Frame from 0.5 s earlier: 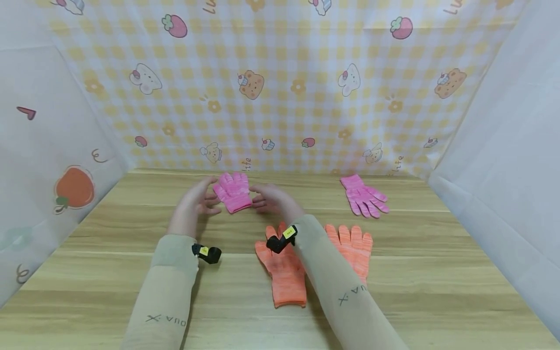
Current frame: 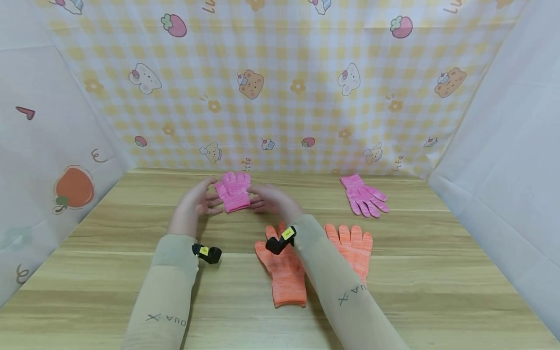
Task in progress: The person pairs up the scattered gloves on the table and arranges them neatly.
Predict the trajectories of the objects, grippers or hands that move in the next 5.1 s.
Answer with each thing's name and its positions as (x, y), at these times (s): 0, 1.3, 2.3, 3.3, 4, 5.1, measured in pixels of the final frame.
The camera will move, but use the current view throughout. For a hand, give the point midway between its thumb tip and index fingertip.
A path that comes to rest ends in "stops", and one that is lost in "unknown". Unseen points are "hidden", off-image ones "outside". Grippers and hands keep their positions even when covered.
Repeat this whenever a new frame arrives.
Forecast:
pink knit glove: (235, 193) (237, 191) (244, 189) (238, 191) (228, 203) (220, 220)
left hand: (207, 183) (220, 191) (231, 188) (226, 190) (219, 193) (210, 218)
right hand: (244, 191) (244, 193) (245, 192) (241, 193) (232, 207) (232, 208)

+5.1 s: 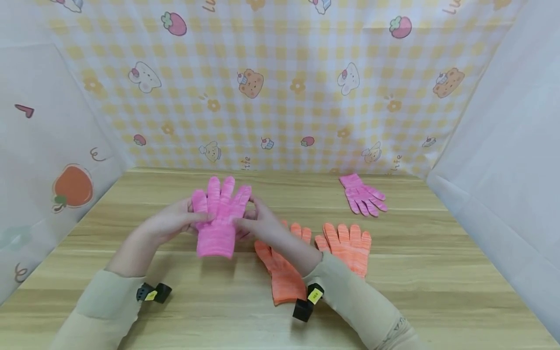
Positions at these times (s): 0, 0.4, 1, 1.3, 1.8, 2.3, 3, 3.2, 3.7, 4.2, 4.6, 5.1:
pink knit glove: (220, 219) (220, 232) (224, 256) (222, 257) stops
left hand: (210, 216) (209, 226) (207, 232) (205, 232) (203, 233) (200, 238) (199, 233) (208, 234) (214, 249) stops
right hand: (232, 207) (234, 210) (232, 236) (232, 241) (234, 247) (237, 253) (235, 249) (229, 255) (223, 280) (224, 287) stops

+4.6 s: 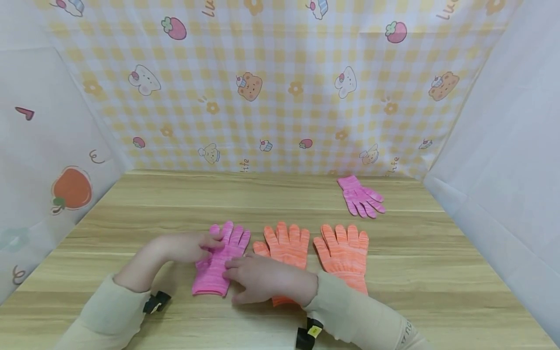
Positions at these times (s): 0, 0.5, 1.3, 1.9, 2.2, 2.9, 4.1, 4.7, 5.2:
left hand: (214, 255) (215, 254) (221, 240) (225, 223) (234, 215) (257, 205) (296, 193) (312, 189) (322, 192)
right hand: (223, 291) (225, 290) (226, 285) (240, 263) (256, 242) (310, 192) (370, 168) (376, 172) (375, 180)

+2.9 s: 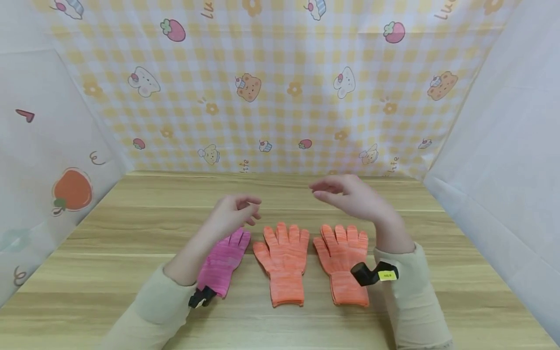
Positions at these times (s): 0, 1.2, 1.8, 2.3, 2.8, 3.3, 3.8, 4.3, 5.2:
left hand: (256, 205) (295, 193) (311, 190) (322, 192) (326, 191) (333, 192) (337, 191) (336, 190) (342, 194)
right hand: (309, 192) (369, 168) (375, 172) (375, 180) (375, 182) (373, 185) (371, 184) (369, 186) (369, 192)

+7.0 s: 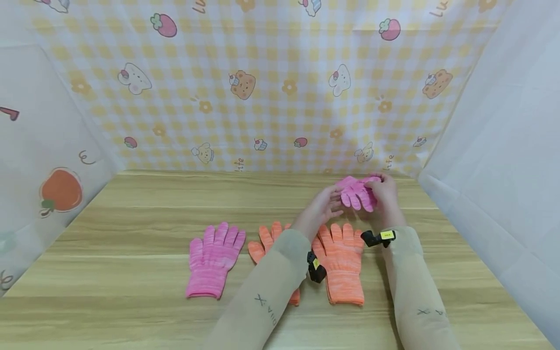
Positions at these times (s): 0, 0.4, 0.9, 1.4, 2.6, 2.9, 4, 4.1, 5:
pink knit glove: (357, 192) (359, 187) (356, 184) (350, 183) (335, 192) (329, 195) (311, 186) (309, 185) (283, 185)
left hand: (342, 188) (341, 192) (326, 186) (322, 176) (310, 177) (308, 179) (299, 174) (297, 174) (271, 182)
right hand: (366, 181) (366, 171) (360, 163) (355, 162) (342, 171) (336, 175) (325, 182) (324, 183) (309, 195)

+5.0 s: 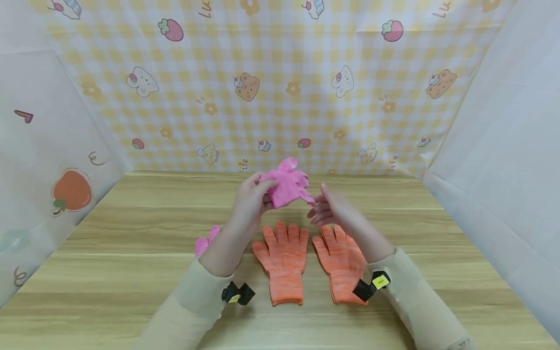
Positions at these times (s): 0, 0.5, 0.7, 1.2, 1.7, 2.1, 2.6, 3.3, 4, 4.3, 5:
pink knit glove: (287, 185) (283, 194) (284, 199) (284, 209) (285, 222) (284, 227) (277, 232) (263, 238) (239, 238) (227, 237) (216, 244)
left hand: (274, 182) (269, 195) (270, 202) (270, 215) (269, 226) (269, 234) (265, 219) (251, 219) (228, 217) (218, 214) (208, 216)
right hand: (312, 195) (303, 191) (301, 194) (304, 196) (301, 197) (299, 198) (292, 201) (277, 211) (245, 219) (233, 216) (224, 226)

